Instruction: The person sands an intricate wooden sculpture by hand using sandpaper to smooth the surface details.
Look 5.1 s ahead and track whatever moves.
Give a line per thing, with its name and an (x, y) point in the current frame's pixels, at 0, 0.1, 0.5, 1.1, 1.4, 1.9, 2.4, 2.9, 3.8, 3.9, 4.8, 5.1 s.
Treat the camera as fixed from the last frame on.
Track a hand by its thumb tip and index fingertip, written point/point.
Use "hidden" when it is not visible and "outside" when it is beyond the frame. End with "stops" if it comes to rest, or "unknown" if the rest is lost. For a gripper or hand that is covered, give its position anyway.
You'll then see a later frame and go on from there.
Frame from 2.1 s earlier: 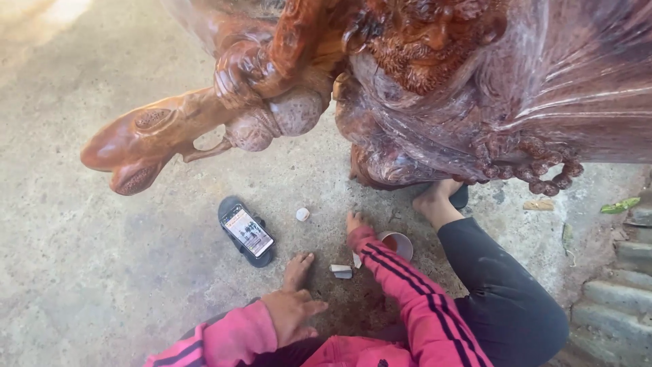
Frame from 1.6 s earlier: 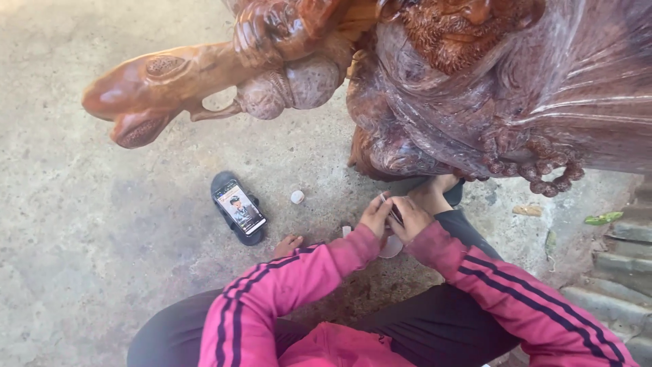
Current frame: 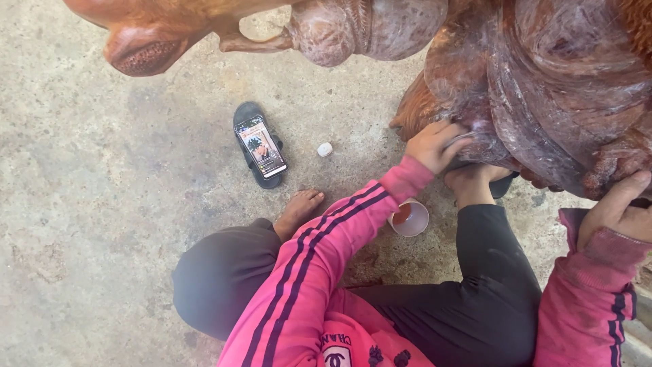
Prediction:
folded grey sandpaper: (464, 137) (482, 133) (464, 138) (461, 143) (445, 147) (451, 143) (444, 150) (429, 142) (465, 148) (479, 152) (476, 154) (451, 137)
left hand: (468, 141)/(467, 129) (482, 139)/(479, 126) (471, 143)/(467, 136) (472, 152)/(465, 133) (460, 153)/(448, 146) (461, 146)/(452, 142) (458, 154)/(443, 153) (443, 150)/(426, 148) (475, 157)/(463, 148) (485, 157)/(476, 142) (484, 158)/(470, 151) (461, 148)/(443, 140)

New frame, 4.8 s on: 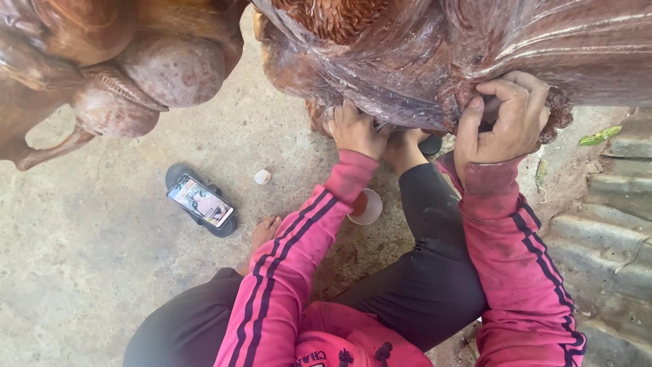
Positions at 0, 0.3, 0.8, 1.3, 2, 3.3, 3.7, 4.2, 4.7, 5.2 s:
folded grey sandpaper: (381, 125) (349, 121) (356, 127) (349, 127) (319, 144) (277, 75) (275, 54) (268, 55) (272, 38) (276, 53)
left hand: (390, 126)/(374, 126) (364, 126)/(343, 128) (372, 131)/(352, 133) (366, 131)/(343, 130) (333, 144)/(326, 147) (52, 104)/(27, 82) (10, 92)/outside outside outside outside
right hand: (475, 104)/(482, 87) (474, 105)/(480, 90) (474, 106)/(477, 91) (472, 107)/(475, 93) (472, 111)/(473, 95) (268, 84)/(269, 68) (249, 43)/(264, 52) (243, 42)/(256, 52) (246, 28)/(262, 42) (264, 54)/(265, 56)

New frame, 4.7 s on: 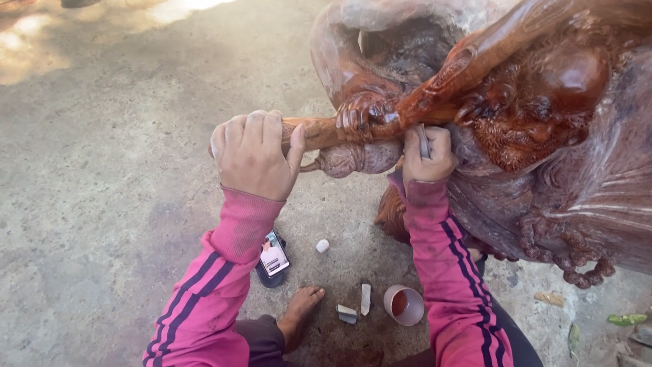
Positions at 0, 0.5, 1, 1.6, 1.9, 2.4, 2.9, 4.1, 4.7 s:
folded grey sandpaper: (423, 142) (414, 150) (407, 159) (398, 163) (383, 172) (374, 177) (366, 182) hidden (422, 161)
left hand: (302, 122)/(277, 115) (306, 123)/(283, 116) (308, 121)/(288, 112) (303, 120)/(285, 112) (302, 120)/(285, 113) (301, 120)/(285, 115) (297, 123)/(282, 121) (303, 121)/(292, 109) (300, 120)/(284, 117)
right hand: (408, 130)/(414, 141) (408, 148)/(404, 149) (407, 153)/(401, 156) (394, 153)/(388, 167) (387, 162)/(378, 168) (413, 148)/(394, 157) (379, 168)/(370, 165) (387, 159)/(392, 154) (415, 157)/(417, 156)

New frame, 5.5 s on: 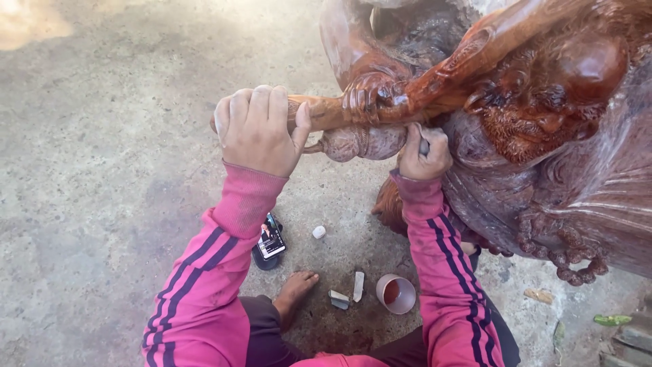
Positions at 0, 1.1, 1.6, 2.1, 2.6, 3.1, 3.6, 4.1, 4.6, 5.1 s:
folded grey sandpaper: (422, 142) (447, 125) (450, 121) (452, 106) (451, 104) (450, 102) (439, 121) (412, 130) (401, 136) (431, 123)
left hand: (306, 99)/(282, 91) (304, 102)/(280, 96) (307, 102)/(284, 93) (307, 103)/(284, 97) (308, 104)/(286, 95) (308, 106)/(283, 98) (303, 104)/(281, 102) (303, 105)/(280, 107) stops
right hand: (411, 122)/(416, 132) (429, 126)/(444, 98) (423, 129)/(440, 107) (429, 115)/(448, 93) (431, 117)/(449, 95) (427, 126)/(444, 104) (419, 134)/(425, 113) (397, 142)/(402, 121) (387, 145)/(388, 138) (416, 132)/(428, 123)

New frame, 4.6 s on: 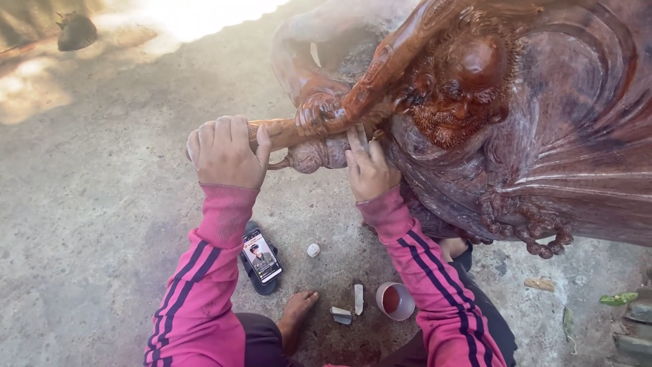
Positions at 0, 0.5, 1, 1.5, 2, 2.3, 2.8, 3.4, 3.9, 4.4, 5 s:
folded grey sandpaper: (361, 138) (383, 123) (378, 124) (383, 119) (383, 149) (382, 124) (374, 119) (377, 126) (369, 122) (361, 123) (372, 129)
left hand: (262, 123)/(244, 126) (266, 126)/(246, 126) (268, 126)/(246, 123) (267, 126)/(245, 121) (265, 125)/(245, 123) (267, 124)/(247, 121) stops
right hand: (350, 148)/(350, 141) (372, 133)/(380, 123) (385, 123)/(390, 118) (391, 113)/(388, 119) (384, 140)/(391, 138) (381, 130)/(382, 118) (378, 129)/(375, 119) (380, 133)/(378, 123) (369, 125)/(365, 116) (368, 132)/(360, 122) (379, 131)/(373, 123)

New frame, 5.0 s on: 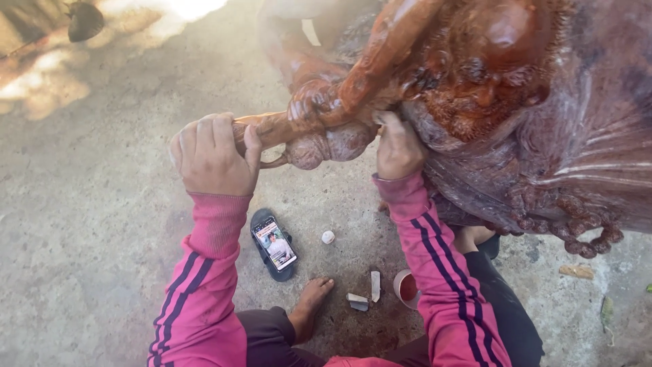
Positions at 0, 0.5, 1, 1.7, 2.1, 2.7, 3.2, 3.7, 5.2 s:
folded grey sandpaper: (379, 118) (398, 102) (395, 111) (393, 126) (386, 120) (378, 131) (371, 119) (377, 118) (391, 123)
right hand: (388, 120)/(380, 111) (401, 106)/(397, 99) (403, 109)/(398, 102) (393, 126)/(403, 113) (391, 119)/(391, 111) (380, 129)/(377, 120) (377, 124)/(370, 118) (386, 121)/(378, 112) (397, 128)/(387, 116)

